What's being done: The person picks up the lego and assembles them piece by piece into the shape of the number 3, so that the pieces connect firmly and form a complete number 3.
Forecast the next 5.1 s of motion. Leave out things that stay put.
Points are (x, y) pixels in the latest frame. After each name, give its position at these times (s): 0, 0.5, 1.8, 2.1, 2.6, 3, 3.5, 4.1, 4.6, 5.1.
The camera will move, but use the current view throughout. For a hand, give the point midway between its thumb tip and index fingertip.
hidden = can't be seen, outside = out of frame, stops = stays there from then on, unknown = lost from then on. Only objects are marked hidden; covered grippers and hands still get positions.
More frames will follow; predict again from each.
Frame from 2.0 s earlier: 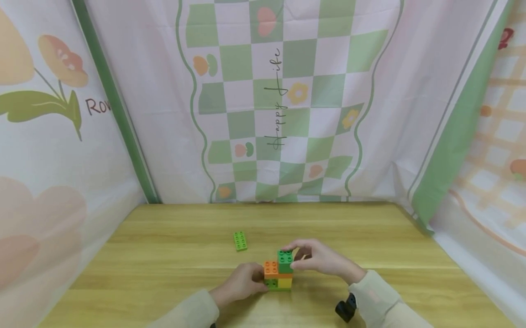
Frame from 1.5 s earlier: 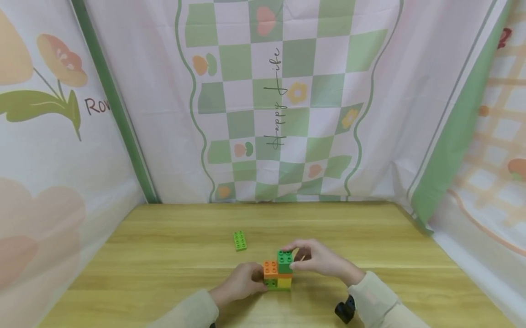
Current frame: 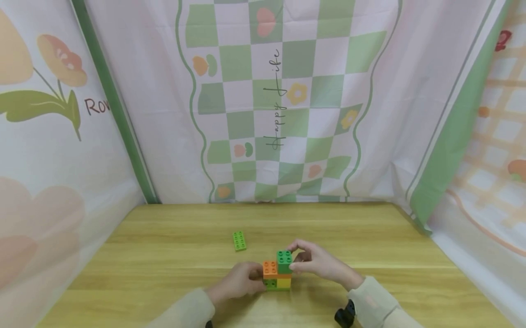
light green flat lego plate: (239, 241) (239, 241) (240, 239) (241, 238) (242, 238) (246, 235) (251, 234) (257, 235) (262, 237) (271, 244)
left hand: (278, 280) (264, 249) (253, 237) (253, 240) (247, 238) (252, 235) (257, 234) (262, 234) (266, 235) (275, 243)

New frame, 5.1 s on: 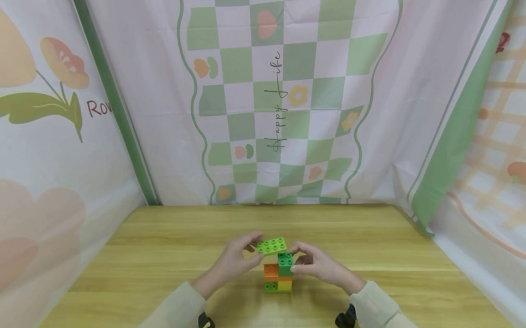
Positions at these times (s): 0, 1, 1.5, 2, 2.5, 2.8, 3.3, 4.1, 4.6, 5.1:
light green flat lego plate: (271, 246) (278, 254) stops
left hand: (276, 245) (283, 253) (286, 261) (287, 263) (287, 263) (287, 262) (288, 263) (288, 262) (288, 262) (282, 255)

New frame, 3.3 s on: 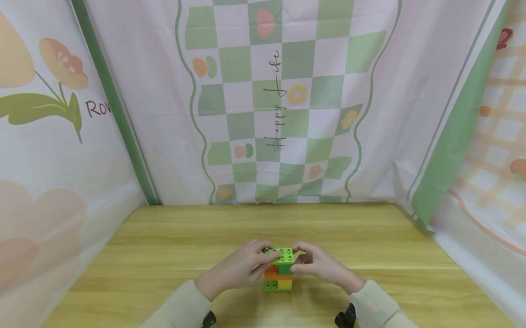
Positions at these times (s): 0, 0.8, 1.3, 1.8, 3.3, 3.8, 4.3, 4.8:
light green flat lego plate: (280, 255) (281, 256) (281, 256) (279, 257) (278, 254) (277, 243) (276, 235) (274, 232)
stack of green, orange and yellow lego bricks: (279, 276) (279, 277) (279, 276) (279, 277) (278, 275) (278, 269) (278, 260) (277, 254)
left hand: (288, 262) (287, 261) (288, 261) (281, 254) (278, 269) (278, 261) (277, 254) (277, 251)
right hand: (301, 263) (301, 263) (301, 263) (300, 263) (299, 260) (297, 251) (296, 248) (296, 245)

